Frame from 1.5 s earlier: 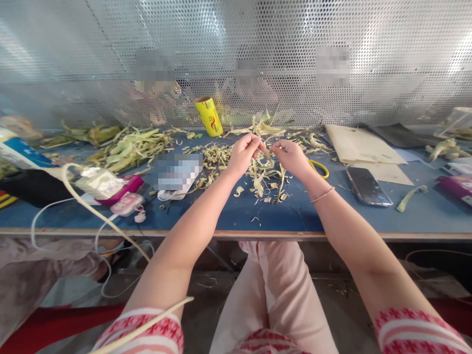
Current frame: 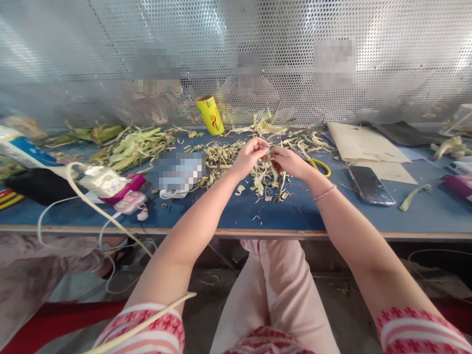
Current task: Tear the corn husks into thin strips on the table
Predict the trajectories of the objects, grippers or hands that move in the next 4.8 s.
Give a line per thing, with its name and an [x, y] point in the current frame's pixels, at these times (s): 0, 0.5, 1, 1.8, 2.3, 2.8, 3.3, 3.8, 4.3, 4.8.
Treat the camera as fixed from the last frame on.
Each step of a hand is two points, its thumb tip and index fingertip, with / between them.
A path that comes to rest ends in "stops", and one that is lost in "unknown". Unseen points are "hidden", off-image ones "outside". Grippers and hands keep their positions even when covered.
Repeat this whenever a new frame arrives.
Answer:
small pale corn husk piece: [268, 152] [269, 152] [272, 154] [275, 157] [275, 156] [274, 153] [272, 149] [242, 137] [226, 139] [263, 145]
left hand: [265, 150]/[266, 148] [268, 157]/[267, 160] [271, 155]/[260, 163] [273, 165]/[267, 171] [276, 163]/[267, 168] [279, 151]/[273, 163] [265, 145]/[270, 150] [241, 133]/[246, 137] [226, 134]/[229, 137] [265, 148]/[258, 155]
right hand: [271, 159]/[271, 159] [267, 146]/[283, 157] [272, 138]/[276, 152] [270, 139]/[273, 151] [271, 138]/[274, 150] [280, 134]/[282, 146] [284, 133]/[290, 144] [291, 143]/[299, 150] [289, 147]/[297, 156] [274, 147]/[269, 143]

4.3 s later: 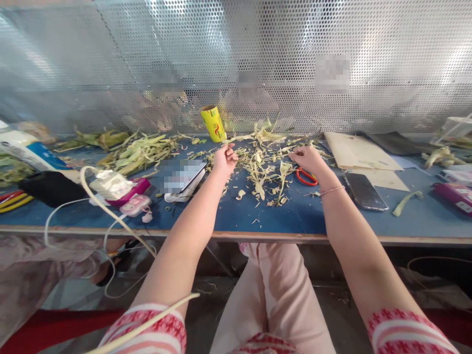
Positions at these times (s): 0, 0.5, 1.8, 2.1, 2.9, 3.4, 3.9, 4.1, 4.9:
scissors with red and yellow handles: [302, 173] [302, 173] [304, 174] [302, 172] [281, 155] [279, 155] [282, 150] stops
small pale corn husk piece: [229, 147] [264, 152] [253, 151] [250, 148] [243, 140] [245, 137] [244, 137] [245, 139] [247, 140]
left hand: [229, 142]/[232, 145] [266, 155]/[259, 162] [252, 150]/[251, 151] [250, 147]/[248, 148] [246, 140]/[245, 144] [251, 143]/[246, 140] [248, 143]/[245, 142] [249, 145]/[246, 143] [252, 147]/[248, 145]
right hand: [289, 155]/[296, 163] [274, 155]/[270, 151] [308, 174]/[308, 173] [303, 175]/[305, 175] [274, 161]/[285, 158] [272, 161]/[282, 159] [278, 159]/[288, 149] stops

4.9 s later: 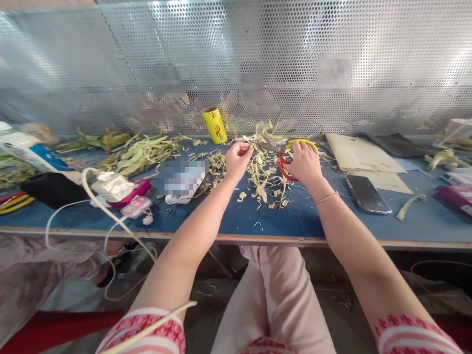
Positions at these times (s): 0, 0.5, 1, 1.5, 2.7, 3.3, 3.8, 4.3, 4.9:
right hand: [281, 160]/[290, 149] [276, 160]/[288, 150] [275, 159]/[286, 151] [275, 162]/[285, 157] [267, 161]/[279, 168] [266, 162]/[284, 169] [267, 160]/[288, 166] [271, 160]/[282, 158] [281, 157]/[292, 147]

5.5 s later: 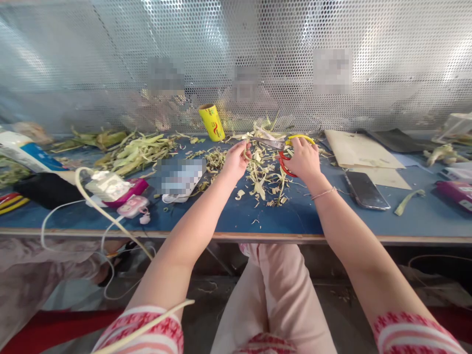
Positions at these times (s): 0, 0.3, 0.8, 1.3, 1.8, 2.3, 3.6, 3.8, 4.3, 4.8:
small pale corn husk piece: [247, 139] [252, 144] [254, 144] [255, 145] [255, 144] [256, 144] [248, 138] stops
left hand: [247, 141]/[246, 142] [251, 143]/[251, 142] [254, 143]/[253, 142] [257, 145]/[253, 144] [257, 146]/[254, 143] [257, 147]/[254, 145] [253, 146]/[250, 143] stops
right hand: [278, 154]/[289, 144] [277, 153]/[288, 144] [274, 153]/[285, 145] [272, 154]/[283, 146] [274, 152]/[284, 144] [273, 153]/[284, 146] [271, 156]/[283, 152] [270, 158]/[281, 154] [270, 161]/[281, 160] [271, 162]/[283, 161]

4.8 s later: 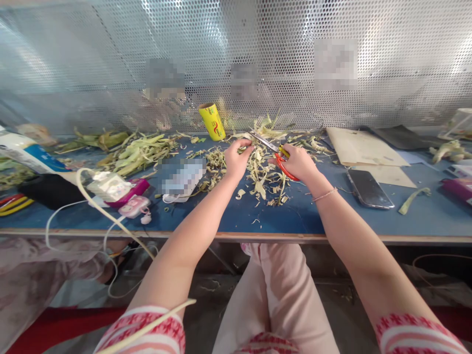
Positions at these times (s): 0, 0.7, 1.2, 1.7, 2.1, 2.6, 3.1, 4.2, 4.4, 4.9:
right hand: [271, 160]/[284, 159] [271, 161]/[283, 160] [270, 161]/[286, 161] [268, 161]/[286, 166] [269, 161]/[288, 165] [272, 160]/[291, 162] [274, 155]/[288, 159] [273, 155]/[285, 148] [273, 155]/[284, 149] [273, 155]/[285, 152]

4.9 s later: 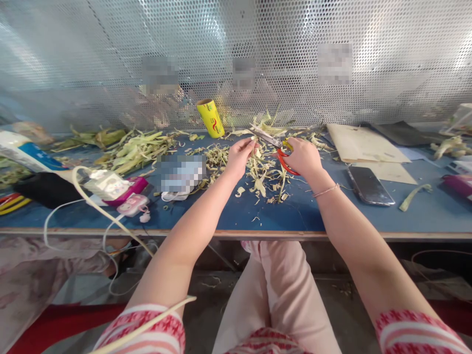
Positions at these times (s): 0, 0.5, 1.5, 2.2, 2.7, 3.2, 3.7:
right hand: [272, 152]/[285, 149] [278, 148]/[288, 148] [282, 149]/[288, 138] [283, 147]/[288, 139] [283, 148]/[287, 140] [281, 150]/[286, 141] [282, 150]/[288, 148]

